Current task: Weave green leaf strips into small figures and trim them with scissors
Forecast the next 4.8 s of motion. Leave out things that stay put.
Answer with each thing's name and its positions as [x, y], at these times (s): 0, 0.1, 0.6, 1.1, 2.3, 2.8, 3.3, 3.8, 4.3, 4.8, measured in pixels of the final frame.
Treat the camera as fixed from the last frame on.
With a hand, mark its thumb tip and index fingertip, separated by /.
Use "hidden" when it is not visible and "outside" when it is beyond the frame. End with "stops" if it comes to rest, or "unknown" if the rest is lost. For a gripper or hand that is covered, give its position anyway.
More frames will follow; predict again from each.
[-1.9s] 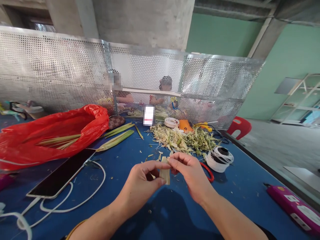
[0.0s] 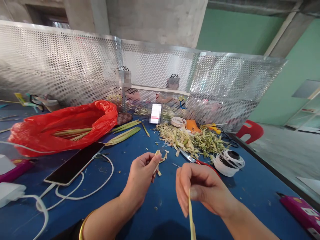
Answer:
small pale leaf piece: [158, 157] [159, 158] [163, 161] [164, 165] [166, 159] stops
left hand: [163, 151]/[161, 164] [165, 153]/[163, 164] [170, 162]/[169, 169] [168, 161]/[167, 162] [169, 163]/[167, 167] [171, 166]/[169, 166] [171, 166]/[169, 167] [174, 167]/[171, 170] [173, 163]/[171, 173] [171, 165]/[168, 166]
right hand: [184, 191]/[185, 193] [183, 198]/[185, 197] [176, 158]/[176, 158] [167, 174]/[161, 177] [173, 174]/[166, 171] [174, 169]/[172, 173] [169, 168]/[170, 165] [172, 166]/[173, 173] stops

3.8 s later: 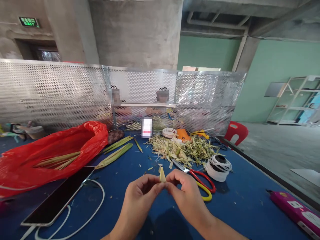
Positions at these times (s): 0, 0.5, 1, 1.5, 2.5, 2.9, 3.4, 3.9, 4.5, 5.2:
left hand: [166, 183]/[164, 186] [164, 179]/[164, 190] [163, 181]/[161, 183] [162, 181]/[160, 187] [167, 186]/[167, 190] [163, 179]/[162, 192] [162, 180]/[162, 193] [164, 180]/[165, 187] [165, 181]/[166, 187] [161, 179]/[162, 190]
right hand: [165, 182]/[166, 189] [163, 181]/[162, 187] [163, 181]/[164, 188] [166, 186]/[160, 188] [168, 183]/[170, 180] [165, 181]/[167, 179] [165, 185]/[163, 186] [166, 182]/[167, 188] [166, 180]/[166, 183] [167, 183]/[162, 186]

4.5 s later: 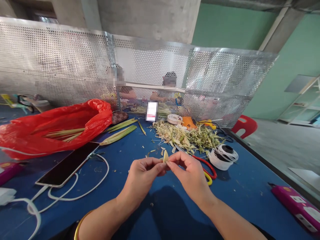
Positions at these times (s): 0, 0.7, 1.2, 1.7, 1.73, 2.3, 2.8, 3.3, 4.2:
right hand: [169, 162]/[169, 165] [170, 164]/[165, 167] [169, 164]/[168, 168] [168, 163]/[170, 155] [168, 163]/[170, 155] [168, 164]/[168, 166] [168, 162]/[168, 167] [168, 161]/[173, 162] [169, 164]/[163, 167]

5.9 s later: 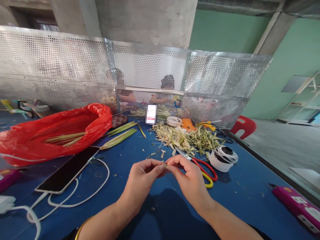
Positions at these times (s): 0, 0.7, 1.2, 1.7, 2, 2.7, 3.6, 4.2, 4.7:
small pale leaf piece: [166, 164] [162, 167] [178, 152] [172, 155] [167, 163] [163, 172] [164, 168] [162, 169] [167, 170]
woven leaf figure: hidden hidden [150, 168] [151, 158] [157, 160] [161, 164] [160, 169] stops
left hand: [166, 165]/[167, 168] [164, 168]/[165, 174] [135, 156]/[136, 153] [152, 155]/[153, 156] [153, 160]/[156, 159] [155, 161]/[154, 149] [163, 168]/[168, 169] [163, 167]/[167, 174] [163, 169]/[167, 176]
right hand: [168, 165]/[168, 169] [168, 169]/[161, 168] [181, 153]/[178, 156] [173, 156]/[172, 159] [167, 163]/[167, 169] [165, 171]/[164, 178] [168, 167]/[166, 170] [167, 174]/[162, 173] [166, 170]/[165, 177]

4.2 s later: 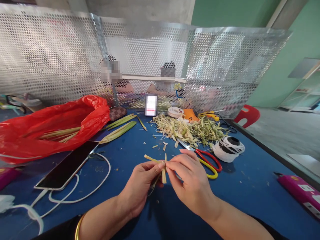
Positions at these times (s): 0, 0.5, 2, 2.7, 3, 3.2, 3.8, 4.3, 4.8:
small pale leaf piece: [166, 163] [171, 163] [167, 171] [168, 167] [168, 166] [168, 165] [166, 159] [163, 154] [163, 153]
woven leaf figure: [162, 165] [164, 166] [163, 177] [162, 173] [163, 173] [161, 172] [162, 170] [158, 161] [157, 162]
red and yellow handled scissors: [201, 156] [201, 156] [201, 156] [201, 156] [201, 156] [201, 156] [201, 156] [195, 152] [199, 174]
left hand: [166, 161]/[170, 168] [166, 163]/[170, 169] [169, 172]/[165, 171] [166, 169]/[166, 169] [167, 168]/[171, 171] [166, 168]/[168, 171] [165, 170]/[166, 177] [163, 158]/[164, 165] [163, 158]/[164, 163]
right hand: [171, 168]/[165, 168] [169, 164]/[168, 171] [165, 167]/[168, 176] [166, 165]/[167, 173] [169, 166]/[170, 171] [168, 166]/[166, 167] [170, 168]/[167, 173] [208, 165]/[209, 162] [218, 181]/[213, 180]

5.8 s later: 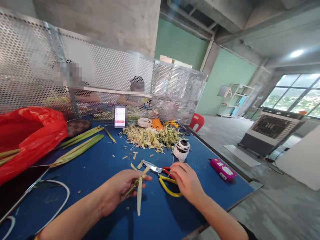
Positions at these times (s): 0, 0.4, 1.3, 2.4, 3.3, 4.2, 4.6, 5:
small pale leaf piece: [146, 171] [162, 165] [135, 151] [131, 148] [122, 143] [124, 145] [119, 143] [127, 158]
woven leaf figure: [139, 181] [157, 174] [131, 161] [127, 158] [116, 154] [117, 157] [111, 156] [119, 169]
red and yellow handled scissors: [162, 173] [162, 173] [182, 176] [181, 181] [182, 180] [170, 167] [176, 175] [174, 181]
thin white tie wire: [173, 160] [168, 160] [146, 153] [148, 154] [142, 153] [138, 149] [125, 162] [129, 172]
left hand: [146, 170]/[148, 176] [161, 167]/[163, 170] [134, 154]/[137, 154] [130, 153]/[132, 151] [119, 149]/[121, 147] [119, 151]/[121, 149] [115, 149]/[118, 148] [124, 161]/[126, 165]
right hand: [174, 170]/[169, 173] [160, 203]/[158, 208] [182, 183]/[178, 176] [184, 153]/[181, 143] [187, 189]/[180, 175] [167, 163]/[166, 171] [173, 174]/[172, 177] [175, 182]/[173, 180]

